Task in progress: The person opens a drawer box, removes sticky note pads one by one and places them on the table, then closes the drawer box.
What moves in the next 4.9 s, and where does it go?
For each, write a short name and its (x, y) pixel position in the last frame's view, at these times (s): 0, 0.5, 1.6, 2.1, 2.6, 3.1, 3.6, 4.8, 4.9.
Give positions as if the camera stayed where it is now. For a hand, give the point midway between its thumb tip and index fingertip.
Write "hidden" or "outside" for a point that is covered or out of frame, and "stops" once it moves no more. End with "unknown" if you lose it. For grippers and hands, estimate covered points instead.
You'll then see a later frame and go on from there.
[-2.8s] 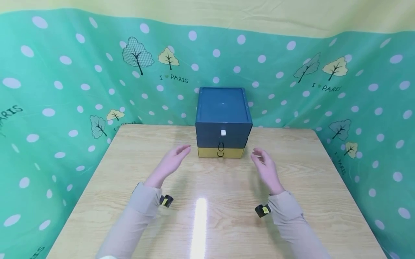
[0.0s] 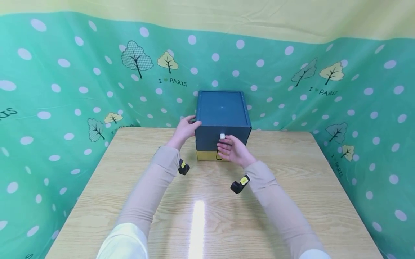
right hand: (221, 138) (219, 135) (218, 138) (218, 140) (218, 142) (217, 144) (218, 147) (219, 151) (219, 151)

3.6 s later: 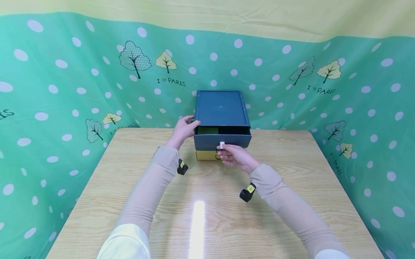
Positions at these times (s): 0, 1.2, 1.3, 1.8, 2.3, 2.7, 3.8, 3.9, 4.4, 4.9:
dark blue drawer with white pull tab: (223, 139) (223, 140) (223, 140) (223, 141) (223, 142) (224, 142) (224, 145) stops
right hand: (217, 147) (218, 150) (218, 150) (218, 152) (218, 153) (218, 155) (219, 159) (219, 160) (219, 162) (219, 165)

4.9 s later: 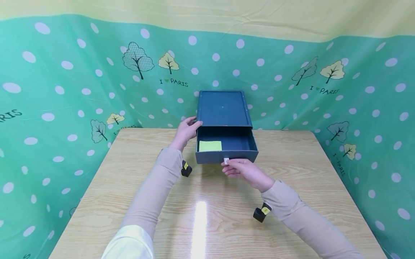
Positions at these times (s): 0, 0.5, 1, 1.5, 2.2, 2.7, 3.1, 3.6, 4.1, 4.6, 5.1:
right hand: (221, 165) (221, 169) (221, 172) (222, 176) (222, 179) (222, 181) (224, 193) (226, 186) (227, 153) (219, 135) (215, 133)

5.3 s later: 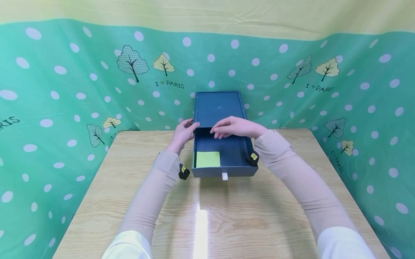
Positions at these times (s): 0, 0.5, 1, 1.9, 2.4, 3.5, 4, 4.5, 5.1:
right hand: (210, 131) (207, 135) (206, 149) (210, 159) (213, 161) (214, 161) (213, 159) (213, 154) (213, 150)

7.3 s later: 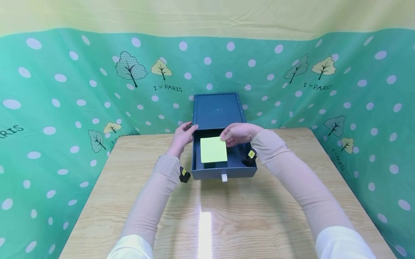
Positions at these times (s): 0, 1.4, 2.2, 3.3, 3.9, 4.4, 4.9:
yellow-green sticky note pad: (213, 150) (233, 136) (255, 138) (271, 157) (270, 164) stops
right hand: (218, 141) (238, 128) (261, 130) (277, 150) (276, 158) (281, 158) (277, 158)

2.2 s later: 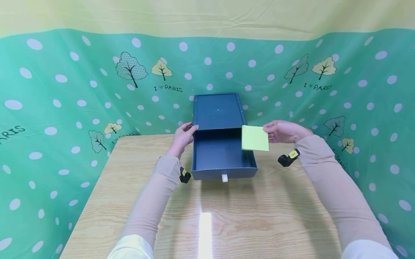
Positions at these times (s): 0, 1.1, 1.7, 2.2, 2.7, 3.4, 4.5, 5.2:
yellow-green sticky note pad: (255, 138) (271, 157) (271, 164) stops
right hand: (261, 130) (277, 151) (276, 159) (282, 158) (278, 158) stops

